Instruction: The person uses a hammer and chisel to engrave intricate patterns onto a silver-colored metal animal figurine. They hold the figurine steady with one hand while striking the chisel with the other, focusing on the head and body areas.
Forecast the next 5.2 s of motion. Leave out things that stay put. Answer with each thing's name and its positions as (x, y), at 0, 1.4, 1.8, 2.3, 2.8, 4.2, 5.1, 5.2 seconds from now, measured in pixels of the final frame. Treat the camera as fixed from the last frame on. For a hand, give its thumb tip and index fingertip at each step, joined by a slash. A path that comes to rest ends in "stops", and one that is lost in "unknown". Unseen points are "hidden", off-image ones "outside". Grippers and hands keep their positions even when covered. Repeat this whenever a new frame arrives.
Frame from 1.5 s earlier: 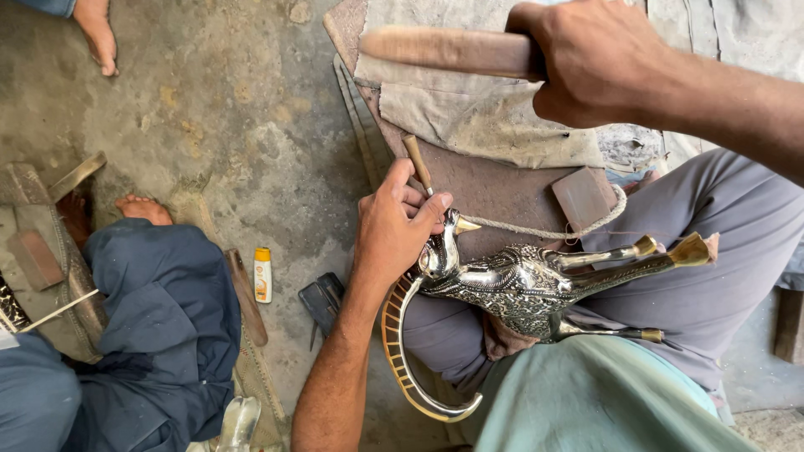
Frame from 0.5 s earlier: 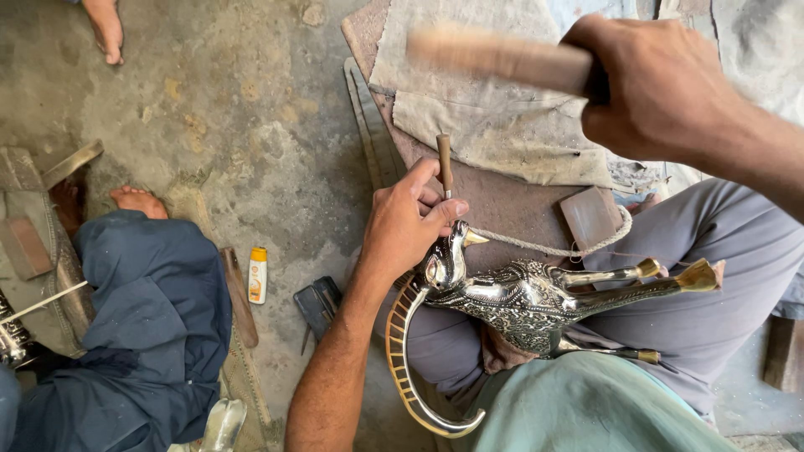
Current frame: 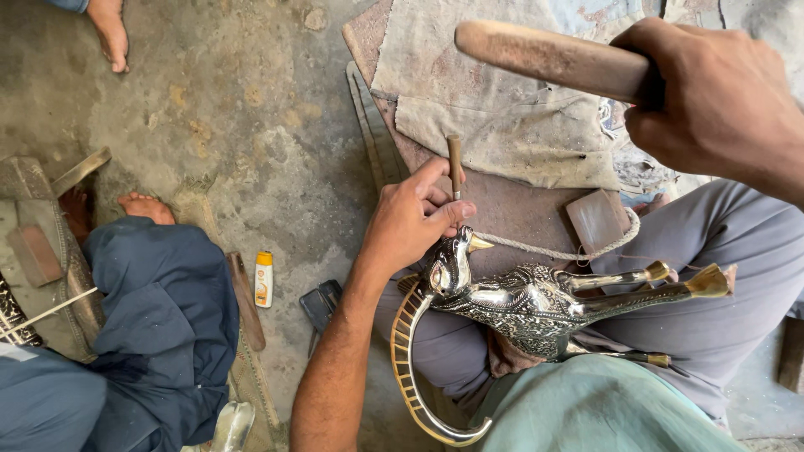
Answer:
wooden mallet stick: (622, 75) (632, 112) (607, 80) (552, 84) (563, 88) (577, 85) (586, 85) (598, 88)
small wooden-handled chisel: (456, 173) (419, 195) (433, 196) (425, 197) (428, 199) (419, 194) (409, 198) (425, 205)
left hand: (471, 203)/(459, 183) (444, 204)/(424, 186) (459, 202)/(436, 194) (452, 201)/(431, 199) (452, 203)/(436, 195) (444, 200)/(432, 189) (434, 204)/(420, 195) (448, 215)/(430, 196)
right hand: (640, 103)/(633, 58) (652, 135)/(630, 89) (629, 99)/(596, 55) (571, 87)/(529, 67) (587, 88)/(538, 71) (593, 86)/(553, 71) (613, 80)/(577, 73) (626, 91)/(589, 67)

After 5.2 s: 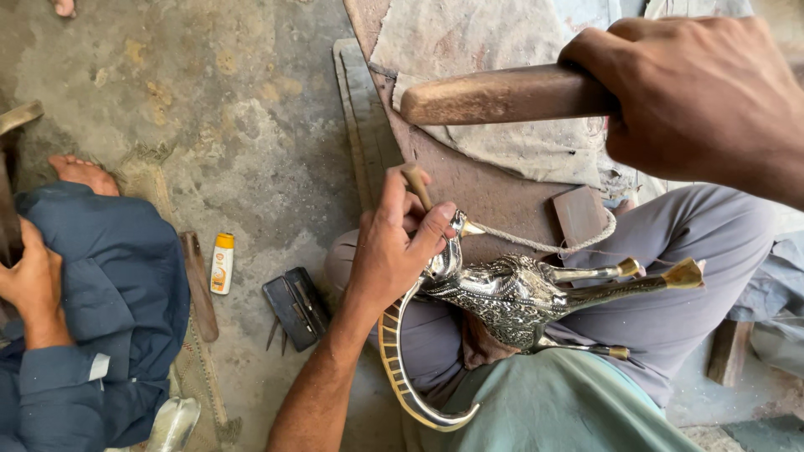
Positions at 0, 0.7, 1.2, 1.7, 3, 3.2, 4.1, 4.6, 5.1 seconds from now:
wooden mallet stick: (601, 90) (615, 101) (605, 88) (590, 82) (603, 99) (604, 112) (579, 69) (605, 168) (601, 165)
small wooden-handled chisel: (422, 193) (432, 195) (435, 193) (439, 194) (432, 185) (418, 183) (428, 183) (325, 209) (332, 219)
left hand: (446, 204)/(427, 185) (459, 202)/(439, 193) (459, 201)/(440, 195) (460, 203)/(443, 196) (453, 198)/(445, 170) (447, 195)/(435, 172) (449, 198)/(434, 191) (343, 202)/(324, 195) (351, 216)/(333, 205)
right hand: (627, 95)/(594, 70) (624, 111)/(583, 79) (603, 108)/(566, 64) (593, 116)/(570, 61) (621, 133)/(581, 95) (618, 120)/(575, 87) (573, 108)/(554, 90) (588, 185)/(566, 166) (580, 178)/(556, 169)

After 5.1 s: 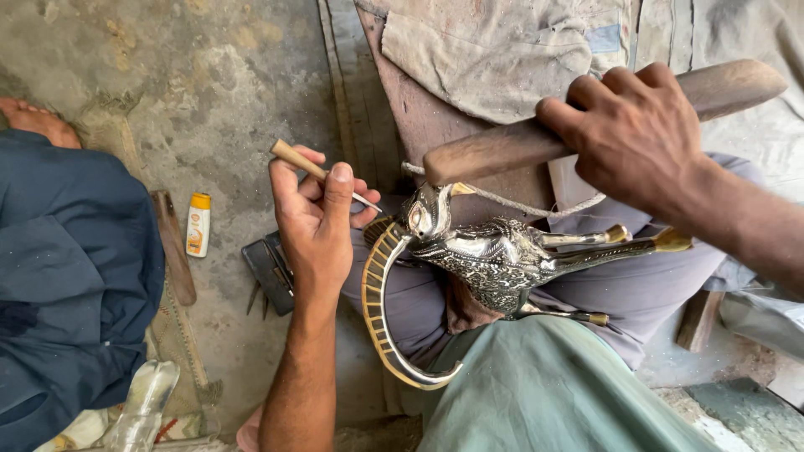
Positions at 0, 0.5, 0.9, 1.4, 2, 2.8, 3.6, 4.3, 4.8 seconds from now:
wooden mallet stick: (605, 123) (578, 162) (599, 130) (629, 84) (610, 82) (625, 68) (626, 88) (629, 37) (611, 59)
small wooden-handled chisel: (320, 173) (323, 177) (368, 164) (436, 167) (433, 160) (435, 162) (434, 167) (423, 145) (431, 150)
left hand: (342, 170)/(321, 159) (345, 173)/(326, 162) (406, 185)/(377, 145) (465, 183)/(442, 148) (460, 173)/(433, 156) (460, 176)/(442, 154) (459, 178)/(441, 160) (451, 162)/(432, 141) (454, 167)/(437, 141)
right hand: (583, 137)/(559, 127) (555, 166)/(541, 159) (588, 130)/(577, 118) (653, 113)/(636, 47) (643, 108)/(618, 53) (645, 109)/(632, 33) (655, 104)/(627, 43) (652, 72)/(628, 2) (643, 77)/(599, 50)

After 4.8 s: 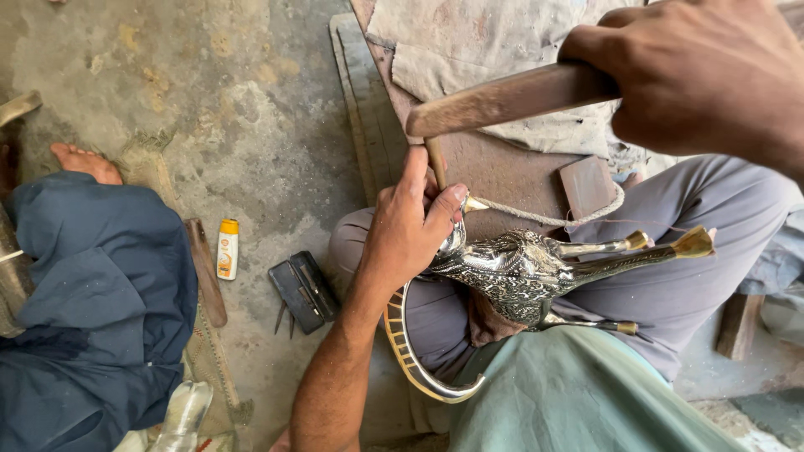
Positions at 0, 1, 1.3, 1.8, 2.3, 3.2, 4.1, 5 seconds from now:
wooden mallet stick: (603, 78) (742, 202) (758, 207) (680, 341) (680, 341) (680, 341) (680, 341) (699, 344)
small wooden-handled chisel: (438, 168) (322, 328) (325, 336) (364, 317) (371, 333) hidden (365, 300) (379, 292)
engraved silver ibex figurine: (509, 270) (509, 270) (509, 270) (509, 270) (490, 277) (612, 162) (422, 178) (422, 178)
beige cloth rag: (496, 53) (496, 53) (496, 53) (496, 53) (496, 53) (429, 74) (463, 223) (463, 223)
left hand: (461, 183)/(444, 159) (334, 321)/(321, 318) (343, 329)/(326, 324) (376, 319)/(379, 307) (387, 335)/(388, 324) (439, 199)/(436, 186) (382, 303)/(387, 297) (385, 300)/(406, 288)
right hand: (635, 92)/(592, 70) (702, 220)/(707, 220) (718, 227)/(722, 224) (766, 295)/(788, 287) (552, 296)/(572, 267) (692, 235)/(708, 235) (690, 188)/(698, 142) (674, 290)/(708, 265)

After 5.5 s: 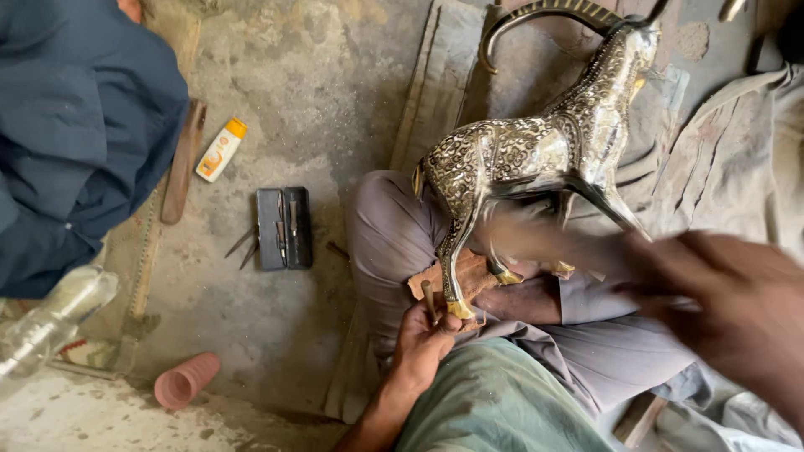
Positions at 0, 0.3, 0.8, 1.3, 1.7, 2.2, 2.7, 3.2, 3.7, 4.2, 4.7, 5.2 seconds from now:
wooden mallet stick: (641, 261) (607, 251) (611, 170) (681, 198) (703, 216) (711, 164) (661, 258) (781, 161) (796, 89) (687, 300) (721, 349) (741, 270)
small wooden-handled chisel: (430, 301) (440, 306) (447, 308) (438, 314) (436, 329) (435, 328) (428, 324) (427, 322) (434, 322) (378, 282) (573, 151) (639, 171)
left hand: (459, 317)/(458, 311) (470, 313)/(471, 320) (474, 316)/(474, 330) (462, 327)/(459, 321) (466, 332)/(456, 320) (454, 331)/(452, 315) (447, 331)/(437, 310) (451, 332)/(443, 311) (456, 327)/(449, 308) (402, 294)/(401, 282) (593, 187)/(576, 160) (621, 196)/(652, 154)
right hand: (651, 316)/(624, 248) (559, 273)/(492, 249) (579, 234)/(526, 190) (617, 233)/(636, 168) (680, 228)/(700, 166) (676, 199)/(701, 139) (674, 260)/(674, 213) (680, 166)/(739, 121) (685, 109)/(711, 67) (679, 327)/(681, 275) (677, 378)/(719, 376) (712, 286)/(768, 267)

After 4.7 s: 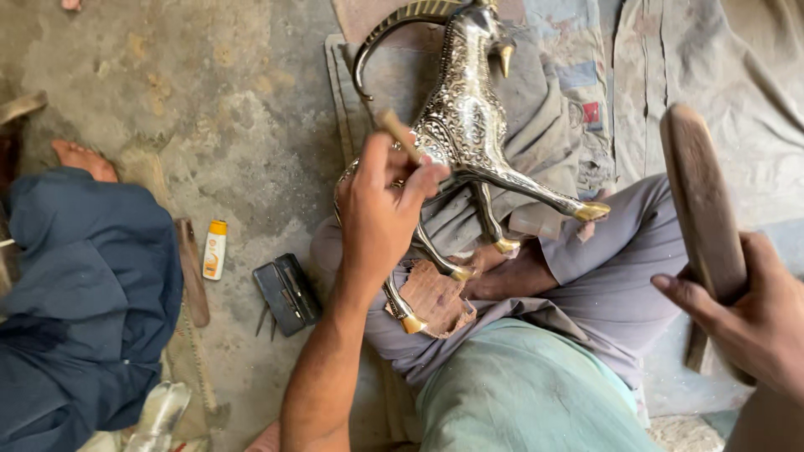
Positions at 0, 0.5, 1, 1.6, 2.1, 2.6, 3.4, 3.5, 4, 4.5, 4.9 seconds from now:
wooden mallet stick: (710, 239) (667, 158) (638, 149) (650, 151) (637, 148) (649, 143) (640, 133) (645, 137) (615, 131) (640, 132) (638, 130)
small wooden-handled chisel: (407, 142) (491, 124) (479, 125) (480, 125) (479, 123) (477, 120) (482, 115) (483, 116) (487, 120) (483, 119) (479, 118)
left hand: (442, 163)/(416, 147) (491, 151)/(491, 106) (482, 143)/(486, 106) (475, 145)/(486, 104) (472, 144)/(484, 101) (476, 140)/(486, 91) (469, 146)/(482, 92) (470, 149)/(481, 94) (472, 152)/(477, 115) stops
right hand: (666, 288)/(713, 269) (640, 188)/(682, 147) (656, 167)/(654, 151) (633, 171)/(633, 160) (647, 167)/(642, 151) (637, 157)/(637, 138) (639, 156)/(633, 117) (641, 155)/(633, 117) (630, 163)/(630, 125) (616, 162)/(620, 133) (616, 162)/(624, 124)

